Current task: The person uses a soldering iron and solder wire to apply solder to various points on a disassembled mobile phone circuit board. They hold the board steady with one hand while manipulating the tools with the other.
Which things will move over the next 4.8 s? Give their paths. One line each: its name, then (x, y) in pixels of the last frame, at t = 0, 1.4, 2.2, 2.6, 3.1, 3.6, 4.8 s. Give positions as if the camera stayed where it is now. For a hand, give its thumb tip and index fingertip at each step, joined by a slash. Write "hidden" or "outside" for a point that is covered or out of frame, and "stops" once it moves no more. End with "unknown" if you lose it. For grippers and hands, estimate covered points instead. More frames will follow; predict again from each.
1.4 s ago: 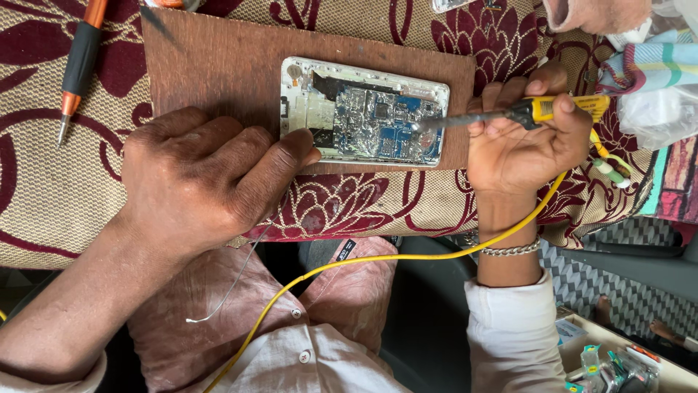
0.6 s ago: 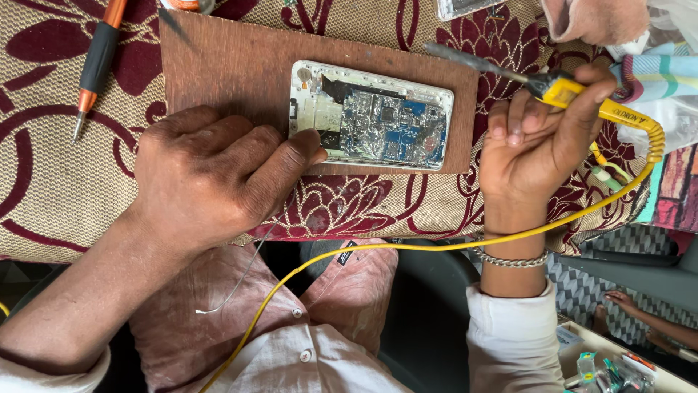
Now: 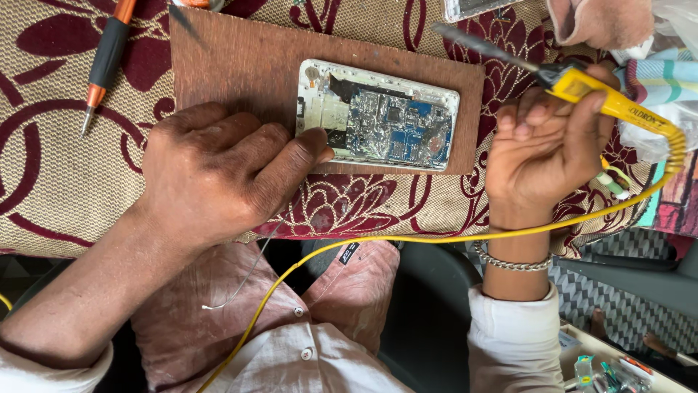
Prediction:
yellow soldering iron: (571, 84) (526, 111) (522, 112) (522, 112) (522, 111) (514, 114) (506, 119)
thin silver solder wire: (265, 245) (269, 246) (269, 244) (269, 243) (269, 243) (271, 243) (295, 238)
left hand: (318, 149)/(306, 139) (308, 153)/(313, 139) (312, 152)/(312, 141) (318, 146)/(312, 139) (312, 151)/(309, 139) (315, 146)/(315, 140) (305, 160)/(322, 148)
right hand: (608, 104)/(579, 93) (562, 93)/(538, 100) (560, 96)/(540, 107) (560, 94)/(539, 108) (558, 89)/(538, 114) (551, 90)/(537, 109) (556, 99)/(521, 112)

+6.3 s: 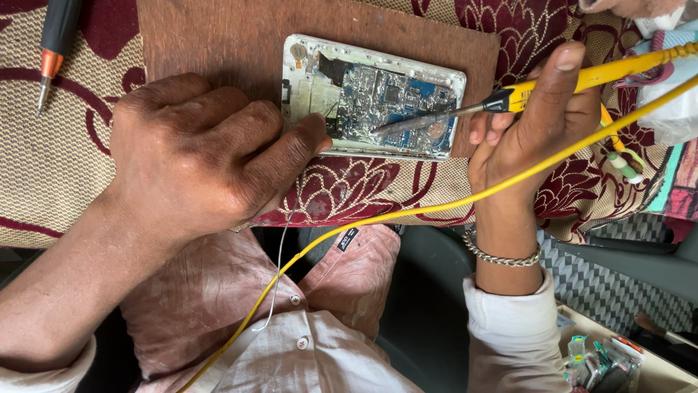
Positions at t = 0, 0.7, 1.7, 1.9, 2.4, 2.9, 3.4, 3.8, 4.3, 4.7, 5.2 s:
yellow soldering iron: (521, 96) (520, 94) (525, 94) (535, 94) (548, 76) (565, 62) (546, 73) (518, 86) (493, 87) (503, 82) (530, 36)
thin silver solder wire: (284, 234) (284, 232) (284, 232) (283, 232) (278, 239) (273, 239) (272, 238) (252, 256) (263, 264) (275, 254) (271, 198)
left hand: (302, 138)/(314, 127) (302, 138)/(314, 124) (299, 138)/(313, 124) (302, 135)/(317, 121) (296, 140)/(310, 130) (297, 136)/(304, 127) (301, 127)/(299, 126) (315, 131)/(295, 127) (313, 158)/(305, 151) (323, 144)/(316, 129) (334, 74)/(321, 59)
right hand: (575, 63)/(530, 105) (578, 63)/(537, 83) (597, 71)/(554, 75) (610, 84)/(614, 45) (612, 88)/(548, 86) (606, 76)/(596, 51) (603, 76)/(601, 32) (590, 68)/(624, 18) (545, 56)/outside (547, 55)/(592, 1) (594, 3)/outside

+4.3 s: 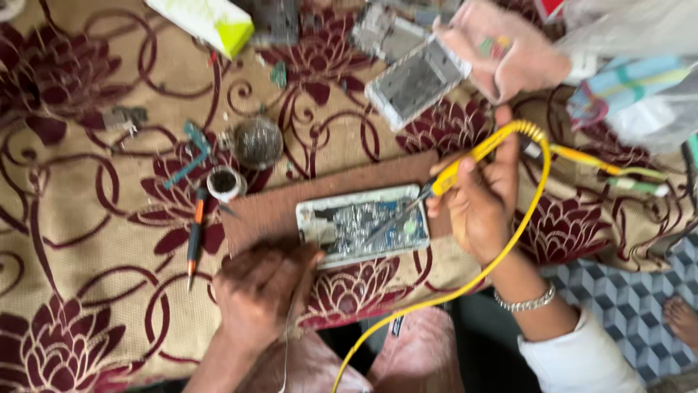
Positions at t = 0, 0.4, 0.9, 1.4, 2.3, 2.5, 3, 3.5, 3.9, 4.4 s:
yellow soldering iron: (447, 181) (453, 176) (461, 147) (462, 142) (466, 140) (465, 140) (461, 142) stops
thin silver solder wire: (287, 336) (293, 329) (285, 292) (298, 274) stops
left hand: (317, 254)/(311, 249) (322, 245)/(315, 236) (320, 206)/(310, 199) (325, 195)/(317, 188) (326, 189)/(319, 184) stops
right hand: (473, 161)/(506, 113) (475, 159)/(507, 113) (493, 127)/(529, 83) (496, 124)/(528, 85) (502, 123)/(531, 85) (503, 123)/(533, 85) (489, 121)/(524, 92) (483, 117)/(508, 107) (491, 122)/(513, 90) (476, 140)/(510, 84)

